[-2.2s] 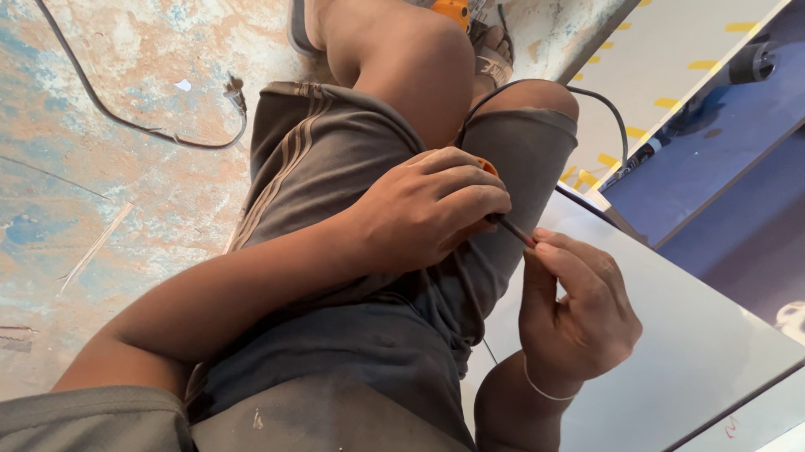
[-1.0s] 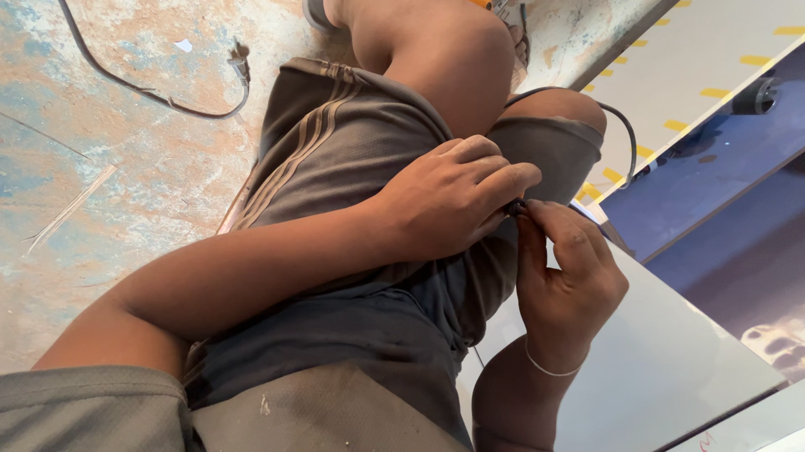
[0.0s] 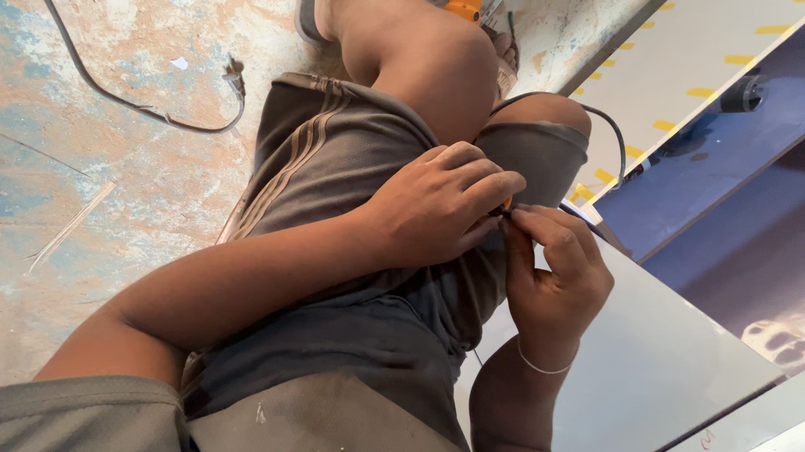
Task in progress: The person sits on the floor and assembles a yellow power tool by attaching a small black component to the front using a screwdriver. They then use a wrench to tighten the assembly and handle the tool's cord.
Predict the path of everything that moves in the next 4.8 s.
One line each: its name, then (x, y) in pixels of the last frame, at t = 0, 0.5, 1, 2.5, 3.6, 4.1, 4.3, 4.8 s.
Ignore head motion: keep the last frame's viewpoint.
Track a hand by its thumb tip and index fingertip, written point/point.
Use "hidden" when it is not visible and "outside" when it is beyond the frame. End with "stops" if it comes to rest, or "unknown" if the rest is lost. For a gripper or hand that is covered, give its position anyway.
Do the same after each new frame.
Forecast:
yellow corded trimmer router: (506, 202) (515, 199) (519, 190) (519, 186) (521, 201) (510, 199) (501, 191) (529, 8)
router bit with black collet nut: (507, 213) (523, 219) (524, 216) (516, 209) (560, 231) (563, 236) (578, 237) (791, 53)
left hand: (497, 219)/(520, 183) (501, 229)/(514, 196) (502, 221)/(513, 197) (500, 216)/(511, 193) (507, 216)/(521, 194) (491, 240)/(547, 148) (487, 216)/(532, 155) outside
right hand: (509, 216)/(520, 216) (512, 216)/(534, 211) (522, 218)/(528, 212) (510, 209)/(528, 203) (573, 233)/(578, 209) (578, 235)/(580, 209) (589, 240)/(596, 213) (803, 49)/outside

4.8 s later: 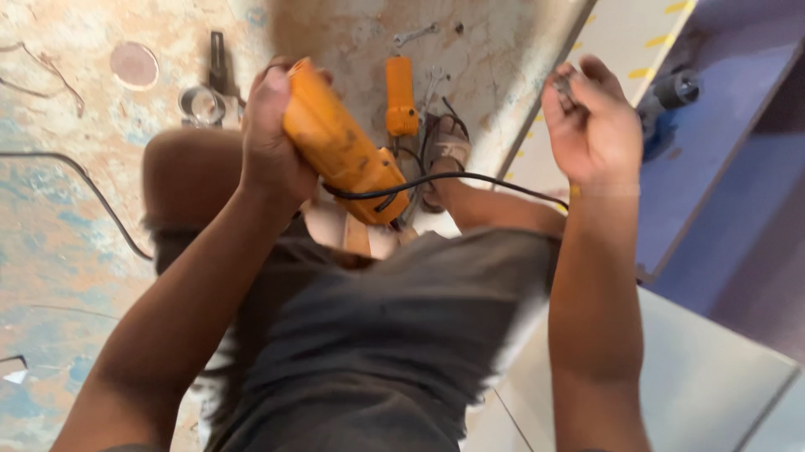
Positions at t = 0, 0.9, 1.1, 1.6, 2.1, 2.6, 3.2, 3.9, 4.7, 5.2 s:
yellow corded trimmer router: (342, 146) (360, 114) (361, 120) (365, 144) (373, 164) (356, 161) (352, 155) (330, 158) (308, 185) (319, 182)
router bit with black collet nut: (565, 89) (489, 93) (481, 93) stops
left hand: (282, 87)/(301, 74) (306, 71)/(312, 75) (307, 78)/(311, 84) (281, 102)/(329, 86) (351, 159)/(364, 109) (323, 157)/(338, 112) (325, 176)/(356, 124) (284, 148)/(339, 106) (255, 186)/(324, 113) (271, 186)/(335, 116)
right hand: (580, 82)/(588, 66) (474, 101)/(485, 104) (481, 95)/(481, 101) (427, 124)/(381, 139) (419, 225)/(400, 215) (426, 216)/(380, 218) (449, 178)/(378, 235) (357, 246)/(381, 175) (336, 260)/(370, 213) (344, 256)/(379, 206)

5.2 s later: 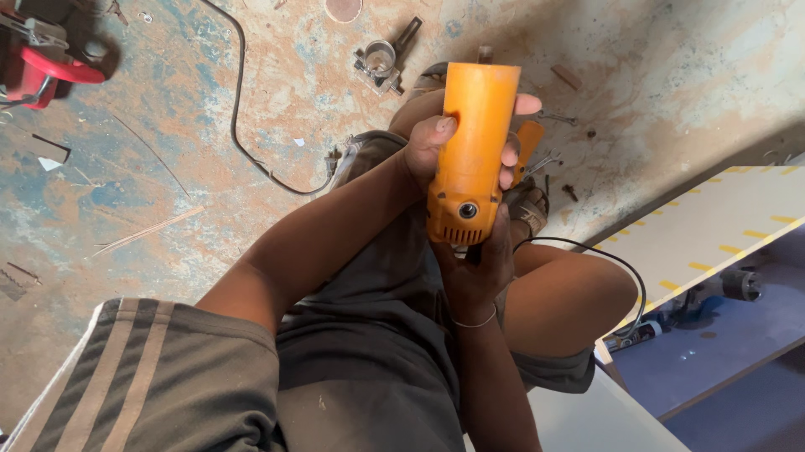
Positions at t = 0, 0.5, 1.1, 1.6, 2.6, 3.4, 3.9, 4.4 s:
yellow corded trimmer router: (473, 151) (481, 147) (496, 142) (507, 144) (520, 138) (517, 142) (521, 143) (480, 157)
left hand: (450, 123)/(530, 108) (465, 107)/(534, 108) (508, 100)/(534, 126) (520, 127)/(531, 128) (546, 147)/(503, 113) (544, 144)/(500, 114) (524, 132)/(515, 108) (487, 129)/(512, 133)
right hand: (431, 227)/(501, 206) (433, 226)/(511, 204) (465, 220)/(526, 199) (510, 230)/(505, 209) (543, 216)/(493, 208) (542, 219)/(489, 207) (540, 220)/(507, 220) (455, 246)/(478, 212)

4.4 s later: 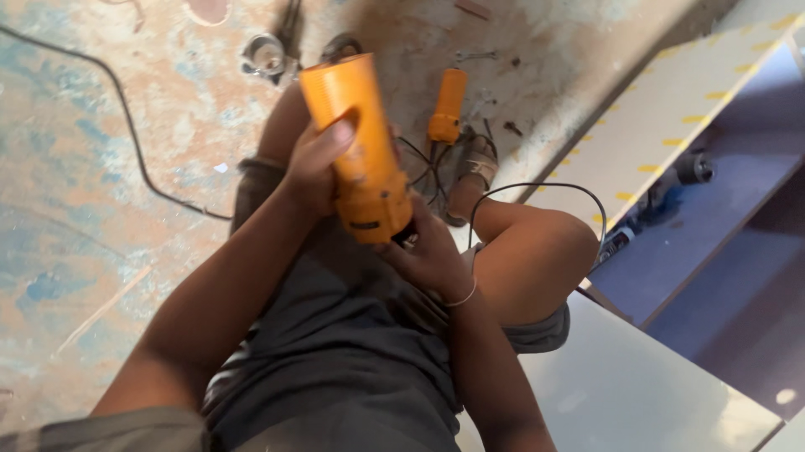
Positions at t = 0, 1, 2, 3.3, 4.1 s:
yellow corded trimmer router: (358, 148) (386, 114) (414, 99) (475, 201) (441, 240)
router bit with black collet nut: (513, 128) (513, 128) (502, 129) (643, 97) (475, 320)
left hand: (341, 123)/(378, 112) (418, 116)/(395, 120) (448, 97)/(416, 88) (472, 227)/(474, 173) (436, 285)/(438, 279)
right hand: (375, 243)/(387, 199) (504, 130)/(495, 142) (491, 136)/(489, 146) (638, 88)/(641, 100) (437, 304)/(461, 313)

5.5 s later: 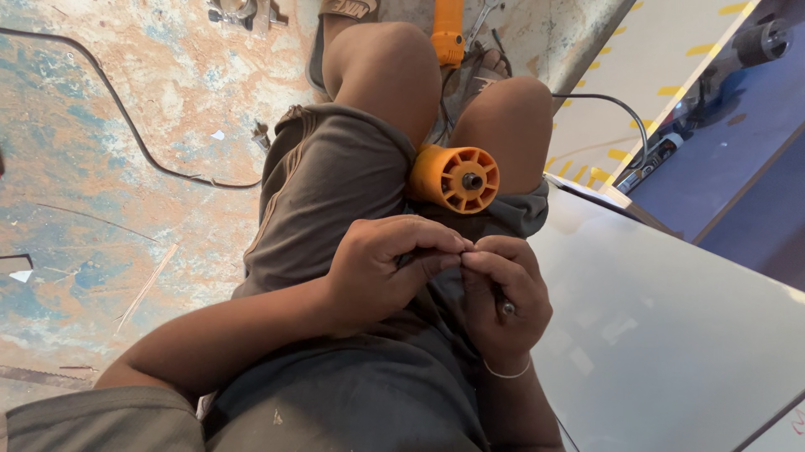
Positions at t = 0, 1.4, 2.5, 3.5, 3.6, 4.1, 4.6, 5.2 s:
yellow corded trimmer router: (455, 177) (455, 177) (455, 177) (455, 177) (455, 177) (471, 163) (495, 185) (493, 186)
router bit with black collet nut: (503, 303) (493, 309) (524, 236) (504, 232) (503, 226) (492, 195) (480, 195) (475, 194)
small black collet: hidden (462, 261) (460, 240) hidden hidden hidden hidden hidden
left hand: (454, 260)/(456, 244) (452, 255)/(451, 246) (455, 250)/(449, 230) (472, 236)/(468, 218) (478, 224)/(473, 207) (468, 194)/(465, 182) (467, 210)/(466, 173) (471, 209)/(465, 173)
right hand: (466, 261)/(476, 257) (461, 262)/(473, 252) (531, 240)/(533, 221) (506, 241)/(535, 225) (512, 234)/(532, 219) (498, 201)/(511, 181) (492, 200)/(500, 188) (497, 191)/(497, 192)

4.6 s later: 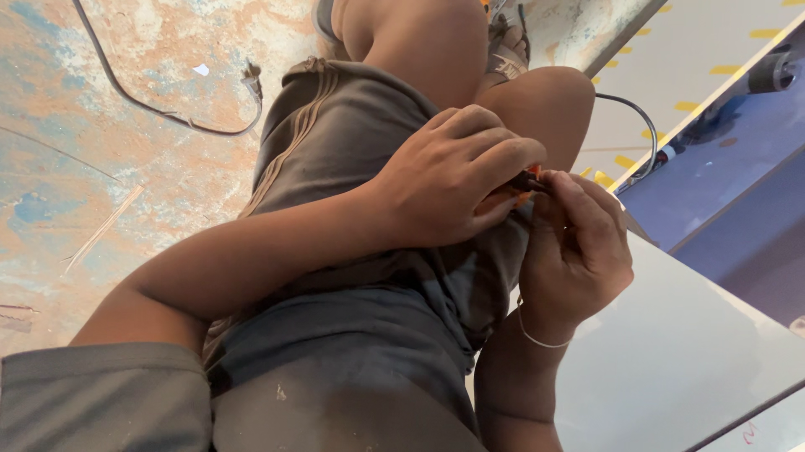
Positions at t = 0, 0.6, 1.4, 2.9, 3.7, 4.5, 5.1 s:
yellow corded trimmer router: (528, 176) (522, 176) (524, 174) (518, 187) (522, 171) (514, 172) (509, 174)
left hand: (515, 196)/(534, 157) (517, 196)/(527, 156) (518, 196)/(539, 147) (508, 182)/(552, 112) (522, 188)/(560, 100) (544, 204)/(549, 181) (529, 212)/(544, 154)

